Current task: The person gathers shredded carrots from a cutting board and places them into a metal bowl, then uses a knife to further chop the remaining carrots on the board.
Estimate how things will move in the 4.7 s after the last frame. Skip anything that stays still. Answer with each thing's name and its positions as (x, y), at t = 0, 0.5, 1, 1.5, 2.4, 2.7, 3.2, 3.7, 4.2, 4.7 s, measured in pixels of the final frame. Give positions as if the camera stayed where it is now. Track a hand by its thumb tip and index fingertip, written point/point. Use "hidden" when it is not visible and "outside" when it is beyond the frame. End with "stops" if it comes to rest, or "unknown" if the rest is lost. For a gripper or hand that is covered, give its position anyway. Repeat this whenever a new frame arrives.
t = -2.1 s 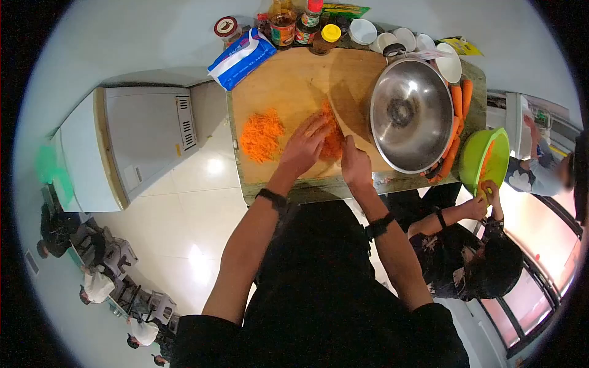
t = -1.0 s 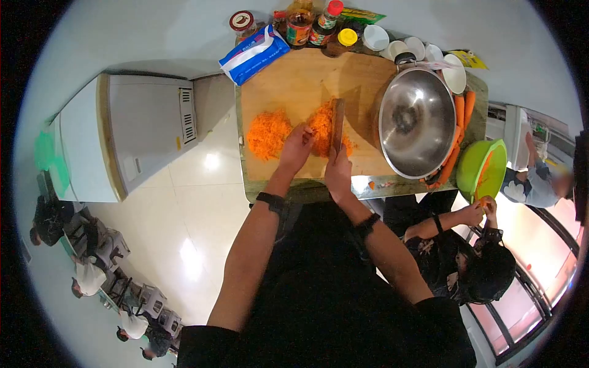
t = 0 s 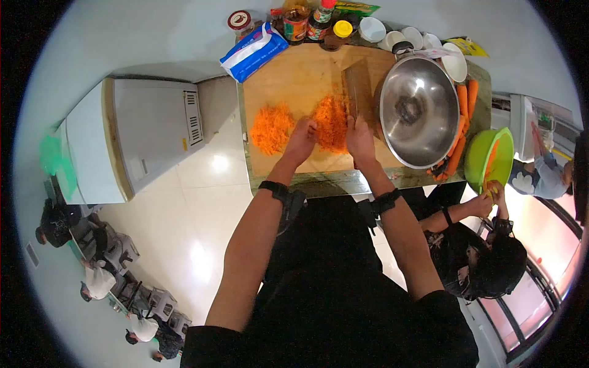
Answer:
cleaver with dark red handle: (351, 94) (366, 116) (343, 124) (352, 133) (342, 124) (341, 118) (414, 120) (443, 134) (435, 132) (441, 137)
pile of finely chopped carrot: (330, 124) (330, 124) (328, 129) (334, 136) (331, 124) (329, 121) (398, 116) (408, 111) stops
left hand: (314, 135)/(315, 128) (314, 127)/(313, 123) (305, 110)/(304, 96) (327, 131)/(326, 114) (339, 124)/(335, 108) (338, 122)/(335, 106) (423, 128)/(423, 103) (408, 102)/(406, 101) (379, 107)/(385, 117) (316, 125)/(325, 127)
right hand: (351, 116)/(355, 116) (367, 146)/(371, 140) (359, 156)/(361, 141) (352, 160)/(356, 158) (342, 148)/(340, 158) (344, 144)/(342, 148) (415, 157)/(402, 163) (445, 156)/(442, 160) (438, 152)/(435, 153) (437, 158)/(434, 162)

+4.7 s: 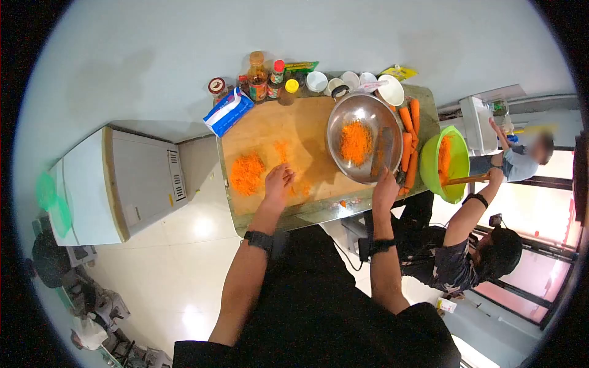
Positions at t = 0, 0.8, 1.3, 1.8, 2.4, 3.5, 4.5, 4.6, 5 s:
cleaver with dark red handle: (383, 152) (392, 170) (385, 148) (386, 147) (389, 151) (381, 138) (317, 198) (310, 200) (304, 168)
left hand: (281, 164)/(288, 165) (355, 160)/(356, 151) (339, 153)/(342, 143) (351, 136)/(356, 130) (347, 150)/(343, 144) (350, 157)/(349, 158) (290, 159)/(292, 150) (286, 146)/(289, 138) (267, 151)/(270, 143)
right hand: (383, 168)/(383, 173) (397, 187)/(390, 195) (395, 160)/(392, 170) (397, 159)/(390, 168) (397, 165)/(390, 173) (391, 158)/(395, 161) (335, 210)/(337, 211) (328, 214)/(331, 213) (320, 183)/(321, 179)

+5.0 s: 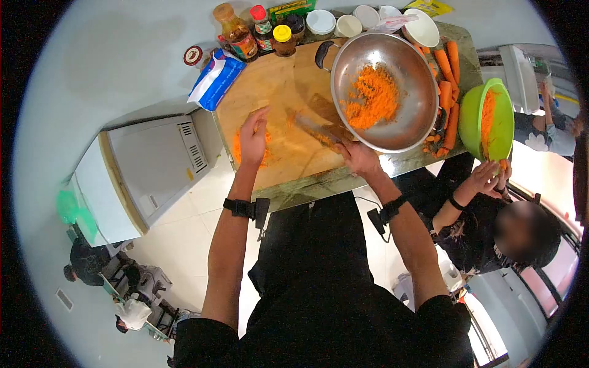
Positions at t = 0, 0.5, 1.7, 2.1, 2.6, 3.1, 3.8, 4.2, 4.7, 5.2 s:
cleaver with dark red handle: (317, 132) (347, 147) (323, 139) (335, 140) (334, 135) (319, 122) (364, 110) (416, 92) (413, 86) (421, 87)
left hand: (265, 120)/(268, 109) (287, 113)/(283, 96) (304, 143)/(303, 125) (308, 130)/(303, 113) (310, 122)/(302, 107) (316, 118)/(307, 104) (366, 112)/(365, 84) (386, 85)/(384, 65) (409, 88)/(397, 75) (428, 102)/(418, 78)
right hand: (338, 149)/(340, 142) (357, 177)/(359, 172) (338, 170)/(341, 156) (347, 162)/(351, 159) (345, 152)/(348, 157) (324, 151)/(329, 153) (358, 156)/(349, 166) (426, 113)/(421, 121) (422, 106)/(416, 113) (430, 105)/(423, 113)

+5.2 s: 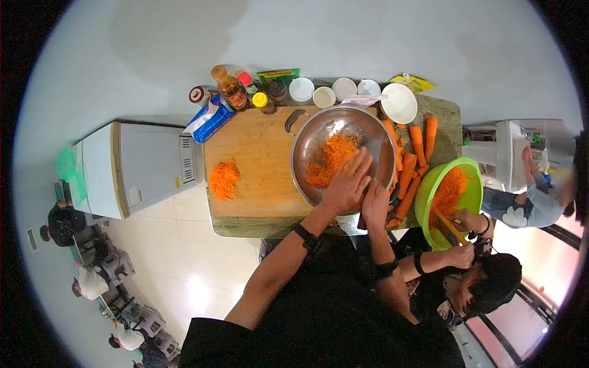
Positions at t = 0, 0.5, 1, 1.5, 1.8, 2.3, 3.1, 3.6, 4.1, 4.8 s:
cleaver with dark red handle: (370, 164) (370, 153) (351, 160) (333, 176) (339, 162) (355, 182) (349, 174) (368, 169) (331, 171) (281, 162)
small pile of shredded carrot: (224, 179) (224, 179) (224, 179) (224, 179) (224, 179) (224, 179) (224, 179) (224, 179) (225, 177) (249, 172)
left hand: (368, 179)/(367, 156) (361, 190)/(360, 168) (347, 196)/(360, 183) (332, 192)/(343, 180) (339, 206)/(356, 189) (329, 171)/(337, 151) (337, 185)/(347, 165) (315, 189)/(320, 184) (224, 186)/(215, 173) (224, 175)/(217, 161)
right hand: (372, 182)/(367, 187) (375, 173)/(370, 178) (371, 199)/(369, 182) (350, 205)/(348, 217) (341, 206)/(348, 205) (351, 221)/(359, 221) (347, 212)/(356, 211) (364, 205)/(369, 215) (340, 213)/(343, 202) (279, 193)/(285, 179)

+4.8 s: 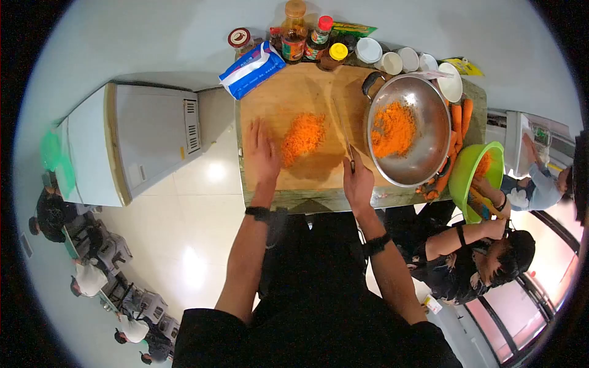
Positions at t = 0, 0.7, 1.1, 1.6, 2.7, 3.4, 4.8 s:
cleaver with dark red handle: (341, 127) (327, 132) (326, 139) (318, 137) (341, 132) stops
handful of long carrot shreds: (482, 166) (482, 166) (482, 166) (482, 166) (482, 166) (482, 166) (474, 182)
left hand: (272, 140)/(265, 122) (296, 126)/(299, 98) (308, 148)/(310, 124) (295, 165)/(294, 155) (295, 157)/(299, 153) (303, 150)/(300, 148) (288, 157)/(289, 155)
right hand: (346, 163)/(351, 147) (335, 158)/(340, 153) (337, 159)/(340, 155) (328, 167)/(332, 161) (355, 175)/(354, 169) (431, 166)/(433, 162) (437, 255)/(436, 254)

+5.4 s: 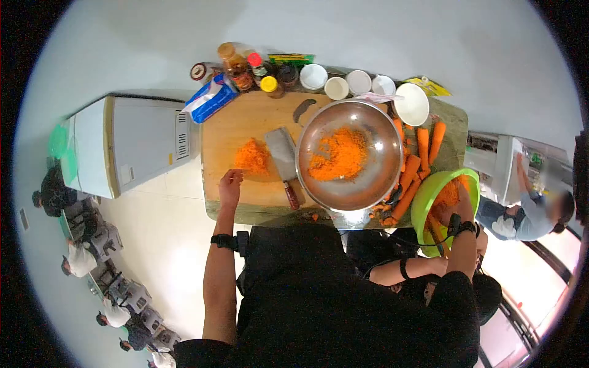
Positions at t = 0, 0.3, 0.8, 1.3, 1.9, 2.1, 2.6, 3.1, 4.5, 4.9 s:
large steel bowl with handles: (350, 155) (350, 155) (350, 155) (350, 155) (350, 155) (350, 155) (350, 155) (350, 155) (355, 152) (363, 158)
pile of finely chopped carrot: (340, 154) (340, 154) (340, 154) (340, 154) (340, 154) (340, 154) (340, 154) (340, 154) (346, 153) (356, 159)
handful of long carrot shreds: (447, 197) (449, 200) (446, 210) (296, 194) (248, 155) (249, 160) stops
left hand: (238, 173)/(241, 172) (233, 176)/(237, 175) (219, 178)/(224, 177) (212, 174)/(217, 171) (230, 171)/(229, 157) (231, 169)/(230, 156) (214, 171)/(219, 162) (215, 174)/(219, 167) (212, 169)/(216, 165) (213, 169)/(218, 165)
right hand: (450, 197)/(448, 199) (451, 202)/(449, 201) (446, 204)/(445, 200) (268, 202)/(274, 185) (231, 176)/(236, 150) (240, 172)/(245, 153) (245, 173)/(244, 166) (245, 184)/(245, 183) (366, 192)/(362, 191) (382, 197)/(388, 202)

